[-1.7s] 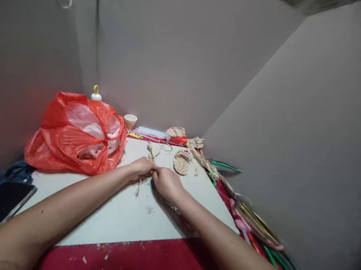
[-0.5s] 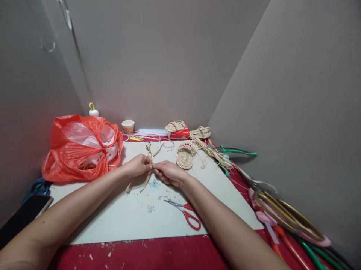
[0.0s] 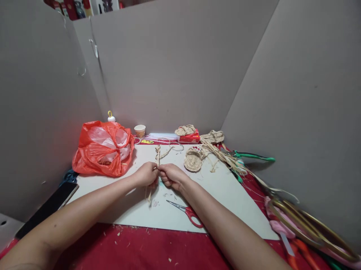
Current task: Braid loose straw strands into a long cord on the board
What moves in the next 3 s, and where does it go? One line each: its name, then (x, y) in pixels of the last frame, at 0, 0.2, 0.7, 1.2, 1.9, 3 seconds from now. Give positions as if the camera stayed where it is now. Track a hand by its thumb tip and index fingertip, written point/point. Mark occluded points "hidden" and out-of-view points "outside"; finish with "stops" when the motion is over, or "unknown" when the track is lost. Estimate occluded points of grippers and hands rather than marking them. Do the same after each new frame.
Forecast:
right hand: (158, 168)/(164, 171) (156, 170)/(163, 173) (157, 171)/(158, 174) (161, 173)/(163, 178) (164, 173)/(165, 180) (164, 159)/(166, 165)

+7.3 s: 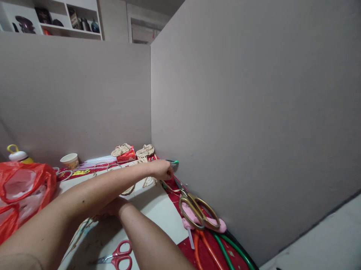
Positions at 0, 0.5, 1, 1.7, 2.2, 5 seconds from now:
braided straw cord: hidden hidden (87, 217) (84, 210) (83, 207) (86, 205)
loose straw strand: (171, 186) (178, 162) (101, 185) (62, 240) (69, 233) (77, 244)
left hand: (168, 179)/(169, 180) (179, 172)/(177, 173) (104, 164)/(118, 189) (75, 212)/(74, 215) (82, 212)/(85, 208) unknown

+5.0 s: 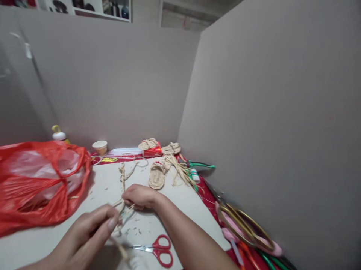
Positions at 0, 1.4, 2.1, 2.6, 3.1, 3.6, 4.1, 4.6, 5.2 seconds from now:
braided straw cord: (123, 192) (120, 196) (120, 198) (117, 200) (113, 197) (114, 200) (119, 197) (121, 198) (118, 196)
loose straw strand: (117, 227) (116, 207) hidden hidden hidden hidden hidden hidden hidden
right hand: (124, 202)/(129, 204) (119, 200)/(129, 206) (119, 200)/(129, 207) (115, 203)/(123, 211) (111, 206)/(122, 207) (114, 205)/(118, 207) (117, 202)/(123, 209) (121, 203)/(126, 211) (120, 210)/(122, 221)

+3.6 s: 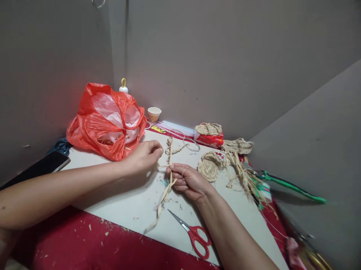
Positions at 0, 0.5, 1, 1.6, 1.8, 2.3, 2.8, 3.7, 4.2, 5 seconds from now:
left hand: (165, 158)/(164, 163) (172, 168)/(170, 174) (177, 167)/(171, 173) (173, 168)/(168, 172) (175, 166)/(167, 170) (177, 164)/(170, 173) (172, 167)/(169, 173) (166, 175)/(168, 177) (166, 166)/(167, 170) (172, 172)/(170, 178)
right hand: (169, 169)/(170, 172) (171, 168)/(174, 176) (173, 170)/(175, 179) (168, 175)/(170, 186) (167, 178)/(168, 186) (172, 160)/(172, 170) (171, 164)/(177, 175) (165, 169)/(174, 176) (169, 169)/(170, 175) (169, 176)/(175, 183)

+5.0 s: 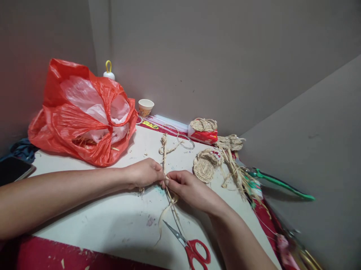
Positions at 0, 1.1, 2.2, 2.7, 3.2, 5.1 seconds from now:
left hand: (167, 178)/(164, 185) (170, 177)/(165, 181) (163, 181)/(166, 188) (164, 193)/(166, 192) (169, 176)/(164, 184) (167, 175)/(163, 180)
right hand: (163, 183)/(170, 191) (171, 204)/(180, 220) (161, 174)/(169, 186) (161, 178)/(166, 186) (168, 181)/(167, 186) (222, 148)/(221, 149)

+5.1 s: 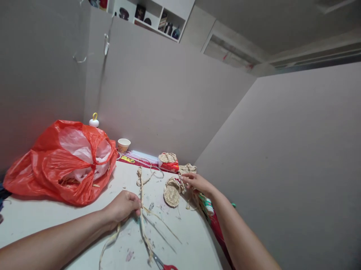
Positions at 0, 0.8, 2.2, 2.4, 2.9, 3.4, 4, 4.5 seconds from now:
woven straw sandal with red beads: (173, 191) (174, 193) (175, 191) (170, 191) (162, 175) (153, 162) (158, 162) (157, 164)
right hand: (181, 177)/(181, 178) (180, 191)/(172, 175) (175, 182)/(175, 169) (169, 183)/(167, 173) (166, 177)/(163, 169) (159, 163)/(159, 156) (161, 167)/(160, 162) (161, 168)/(160, 164)

